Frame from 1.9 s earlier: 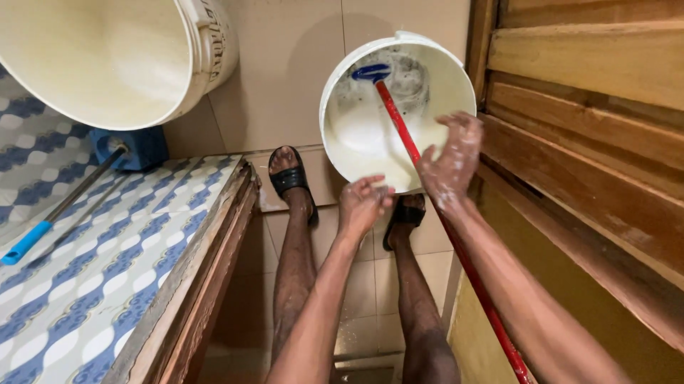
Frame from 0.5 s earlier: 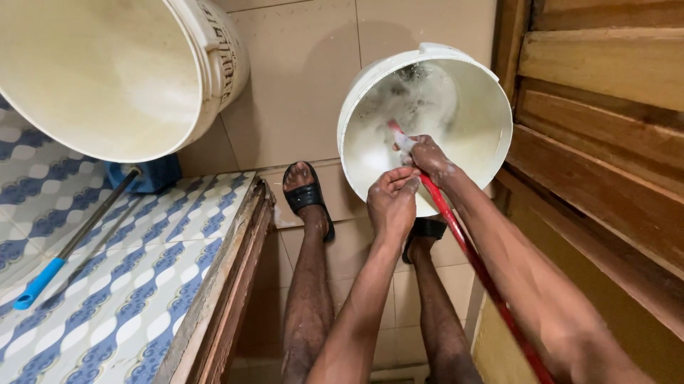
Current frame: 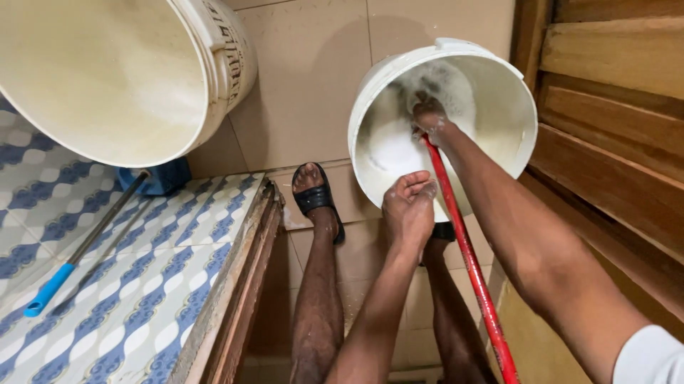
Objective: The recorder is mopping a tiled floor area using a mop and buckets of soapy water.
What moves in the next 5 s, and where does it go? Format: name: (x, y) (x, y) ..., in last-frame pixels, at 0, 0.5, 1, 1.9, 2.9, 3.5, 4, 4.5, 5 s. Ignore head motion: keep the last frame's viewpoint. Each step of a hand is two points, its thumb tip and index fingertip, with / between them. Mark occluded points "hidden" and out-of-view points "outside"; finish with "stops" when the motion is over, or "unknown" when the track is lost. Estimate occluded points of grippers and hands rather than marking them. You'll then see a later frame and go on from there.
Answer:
red-handled string mop: (446, 190) (437, 223) (434, 198) (447, 236) (439, 229) (439, 238) (436, 239) (437, 196) (418, 197)
left hand: (433, 186)/(430, 177) (425, 192)/(417, 184) (439, 169)/(414, 164) (430, 135)/(439, 138) (381, 102)/(400, 98) (405, 122)/(404, 120) (389, 116)/(387, 121) (410, 136)/(374, 123) (420, 184)/(405, 177)
right hand: (406, 106)/(402, 122) (397, 130)/(393, 137) (438, 205)/(430, 204) (461, 267)/(454, 293) (404, 133)/(406, 117) (412, 146)/(411, 112) (395, 117)/(392, 125) (423, 196)/(446, 172) (401, 184)/(409, 165)

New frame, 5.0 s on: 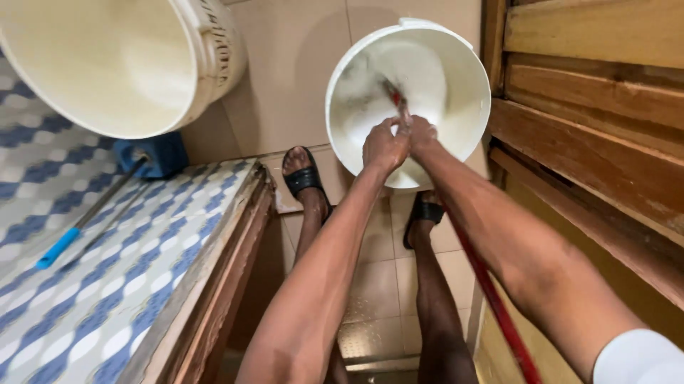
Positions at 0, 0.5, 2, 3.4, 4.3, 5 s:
red-handled string mop: (411, 139) (418, 220) hidden hidden hidden hidden
left hand: (409, 118)/(396, 116) (431, 240)/(423, 224) unknown
right hand: (395, 128)/(402, 110) (428, 253)/(417, 254) unknown

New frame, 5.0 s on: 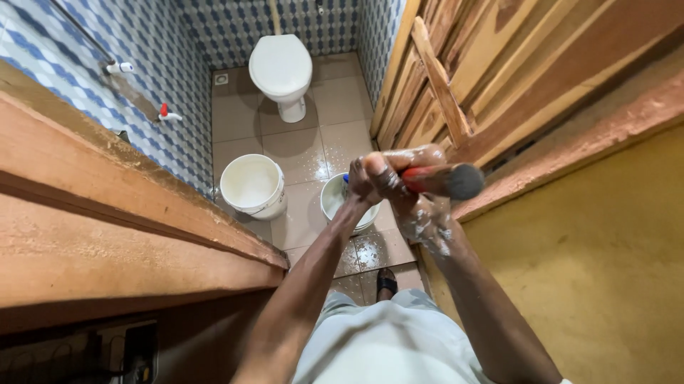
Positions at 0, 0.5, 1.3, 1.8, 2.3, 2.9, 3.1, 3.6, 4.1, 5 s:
red-handled string mop: (398, 178) (391, 187) (399, 197) (394, 217) (369, 242) (333, 285) (327, 282) (327, 301) (253, 365) outside
left hand: (395, 179)/(390, 176) (391, 179)/(386, 176) (409, 182)/(400, 185) (407, 182)/(396, 188) (393, 203)/(390, 196) (363, 228)/(364, 224) (354, 231)/(357, 228) (350, 265)/(347, 254) (288, 335)/(284, 329) outside
right hand: (368, 159)/(376, 185) (422, 211)/(425, 225) (420, 227)/(432, 245) (398, 268)/(413, 278) (328, 325)/(359, 326) outside (263, 376)/(301, 381) (317, 365)/(341, 383) (273, 356)/(283, 372) outside

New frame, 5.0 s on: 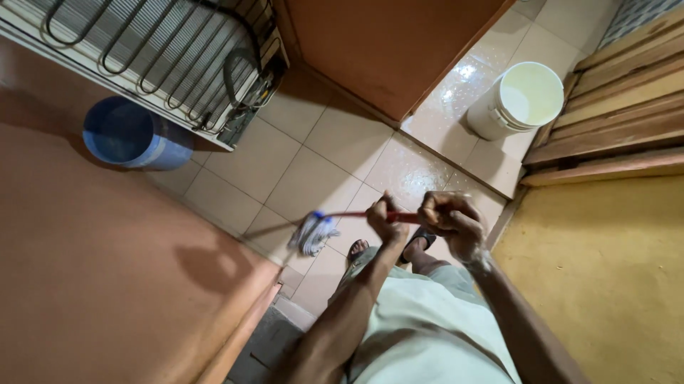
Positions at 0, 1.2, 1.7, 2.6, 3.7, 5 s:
red-handled string mop: (374, 214) (299, 302) (297, 321) (290, 307) (354, 193) (179, 255)
left hand: (389, 194)/(393, 209) (329, 270)/(327, 282) (306, 277)/(318, 292) (311, 264)/(312, 274) (382, 172)/(381, 190) (207, 229)/(211, 245)
right hand: (448, 219)/(437, 225) (336, 275)/(330, 280) (305, 288)/(300, 298) (306, 280)/(307, 290) (399, 247)/(386, 241) (212, 275)/(200, 271)

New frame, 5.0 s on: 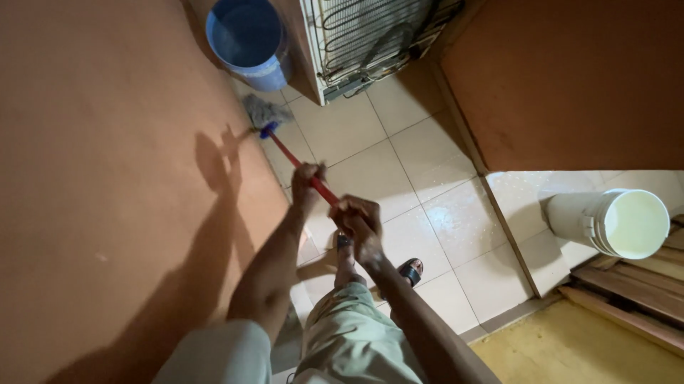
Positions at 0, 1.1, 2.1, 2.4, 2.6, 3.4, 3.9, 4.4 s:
red-handled string mop: (306, 173) (305, 160) (318, 167) (348, 200) (371, 236) (345, 193) (386, 237) (477, 217)
left hand: (325, 163)/(318, 179) (327, 155)/(318, 168) (333, 167)/(331, 182) (370, 194)/(366, 213) (392, 232)/(380, 246) (368, 191)/(357, 204) (405, 235)/(387, 247) (481, 222)/(456, 230)
right hand: (351, 220)/(341, 208) (337, 216)/(337, 215) (366, 232)/(354, 224) (382, 231)/(393, 232) (396, 251)/(378, 256) (396, 252)/(378, 244) (466, 269)/(441, 265) (538, 290)/(514, 284)

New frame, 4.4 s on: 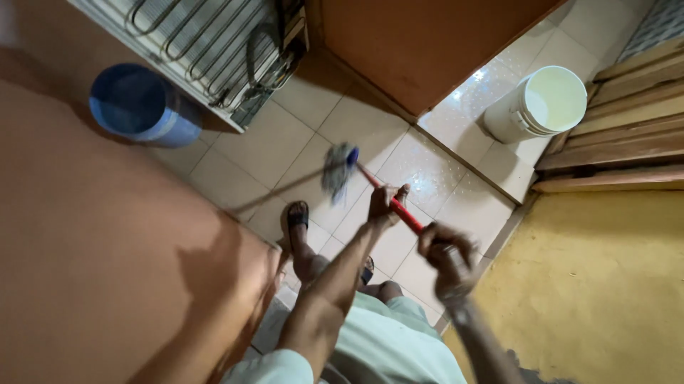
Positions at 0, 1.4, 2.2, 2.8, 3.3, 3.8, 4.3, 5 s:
red-handled string mop: (386, 195) (275, 112) (286, 125) (336, 98) (361, 137) (339, 132) (416, 178) (390, 192)
left hand: (410, 185)/(398, 204) (306, 119)/(292, 134) (308, 121)/(304, 140) (359, 113)/(349, 123) (358, 143)/(344, 142) (355, 141)/(344, 151) (427, 192)/(408, 192) (405, 202)/(384, 207)
right hand: (440, 249)/(422, 253) (281, 162)/(268, 160) (326, 123)/(312, 120) (355, 143)/(345, 139) (313, 143)/(312, 149) (354, 197)/(361, 183) (414, 204)/(400, 198) (438, 188)/(416, 191)

